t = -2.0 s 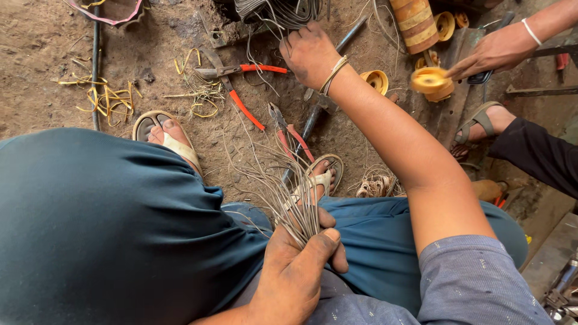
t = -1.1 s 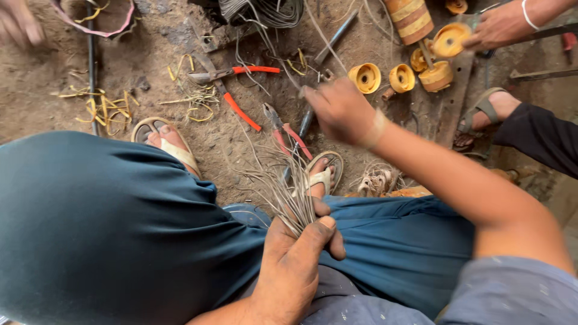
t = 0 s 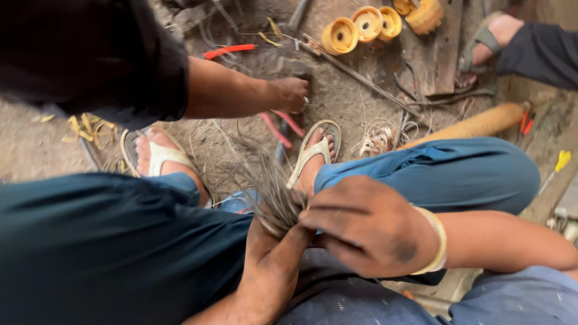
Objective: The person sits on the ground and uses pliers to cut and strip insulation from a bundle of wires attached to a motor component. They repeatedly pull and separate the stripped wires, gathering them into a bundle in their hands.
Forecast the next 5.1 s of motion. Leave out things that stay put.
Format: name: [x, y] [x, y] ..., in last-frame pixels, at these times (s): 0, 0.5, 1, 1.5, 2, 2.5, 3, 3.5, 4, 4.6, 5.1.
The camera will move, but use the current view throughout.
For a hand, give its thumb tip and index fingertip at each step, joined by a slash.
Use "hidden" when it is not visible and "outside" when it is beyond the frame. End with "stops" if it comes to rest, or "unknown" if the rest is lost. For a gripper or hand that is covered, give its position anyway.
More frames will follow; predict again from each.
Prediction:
bundle of grey wires: [278, 204] [294, 190] [278, 191] [266, 187] [275, 186] [268, 186] [273, 183] [283, 184] stops
left hand: [307, 224]/[311, 199] [311, 212]/[312, 186] [310, 212]/[310, 194] [292, 206]/[290, 193] [309, 215]/[308, 198] [303, 211]/[297, 187] [302, 208]/[299, 180] [314, 217]/[311, 188] [311, 210]/[309, 185] [315, 215]/[303, 184] [316, 218]/[306, 187]
right hand: [328, 236]/[308, 214] [334, 210]/[335, 186] [341, 167]/[336, 172] [332, 157]/[318, 166] [347, 132]/[335, 128] [334, 210]/[315, 185] [325, 192]/[324, 185] [332, 198]/[329, 177] [326, 208]/[329, 179] [327, 192]/[326, 165] [321, 196]/[310, 168]

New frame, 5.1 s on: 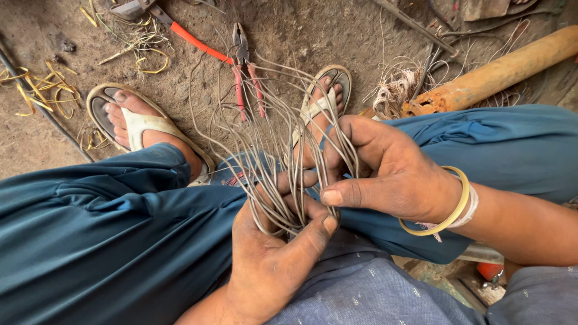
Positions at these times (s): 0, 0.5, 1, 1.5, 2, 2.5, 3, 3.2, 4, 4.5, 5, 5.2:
bundle of grey wires: [287, 179] [284, 173] [281, 171] [282, 170] [279, 169] [284, 171] [285, 174] [285, 174] [289, 168] [294, 159] stops
left hand: [327, 222]/[314, 180] [315, 219]/[292, 175] [315, 226]/[291, 177] [314, 225]/[290, 178] [311, 230]/[283, 178] [317, 222]/[289, 176] [324, 220]/[299, 173] [324, 219]/[300, 172] [319, 231]/[292, 165] [305, 213]/[301, 176] [320, 221]/[315, 199] [317, 220]/[309, 198]
right hand: [334, 198]/[318, 158] [356, 177]/[323, 156] [364, 173]/[329, 163] [363, 176]/[328, 163] [366, 184]/[327, 167] [350, 189]/[319, 136] [341, 189]/[323, 138] [333, 196]/[315, 135] [343, 215]/[313, 141] [341, 180]/[328, 130] [331, 185]/[328, 140] [337, 165]/[332, 123]

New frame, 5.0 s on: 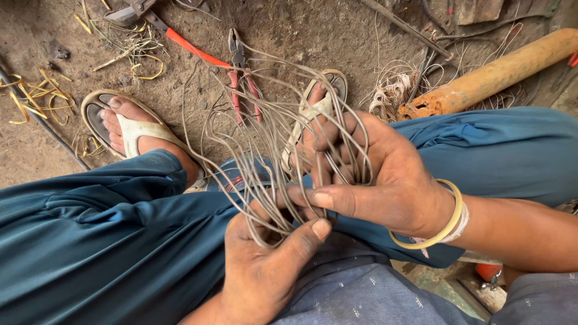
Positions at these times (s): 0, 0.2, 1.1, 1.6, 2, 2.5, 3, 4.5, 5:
bundle of grey wires: [294, 167] [291, 168] [295, 162] [305, 159] [300, 151] [282, 159] [297, 137] [303, 141] [301, 150]
left hand: [319, 227]/[313, 205] [316, 227]/[308, 204] [317, 228]/[304, 175] [313, 219]/[285, 168] [314, 228]/[301, 169] [306, 214]/[289, 160] [288, 210]/[276, 175] [316, 216]/[315, 198] [321, 214]/[312, 204]
right hand: [329, 192]/[326, 147] [335, 171]/[329, 130] [339, 186]/[329, 146] [334, 188]/[328, 147] [333, 181]/[322, 145] [284, 198]/[277, 154] [301, 168]/[296, 129] [302, 176]/[305, 136] [297, 194]/[293, 146]

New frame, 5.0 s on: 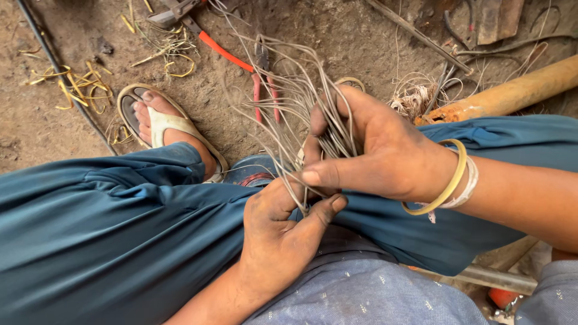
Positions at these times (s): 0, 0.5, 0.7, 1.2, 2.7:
bundle of grey wires: [323, 135] [325, 147] [329, 139] [324, 143] [329, 147]
right hand: [317, 177]/[316, 131] [324, 196]/[313, 150] [327, 174]/[314, 138] [319, 183]/[314, 147] [326, 189]/[321, 139]

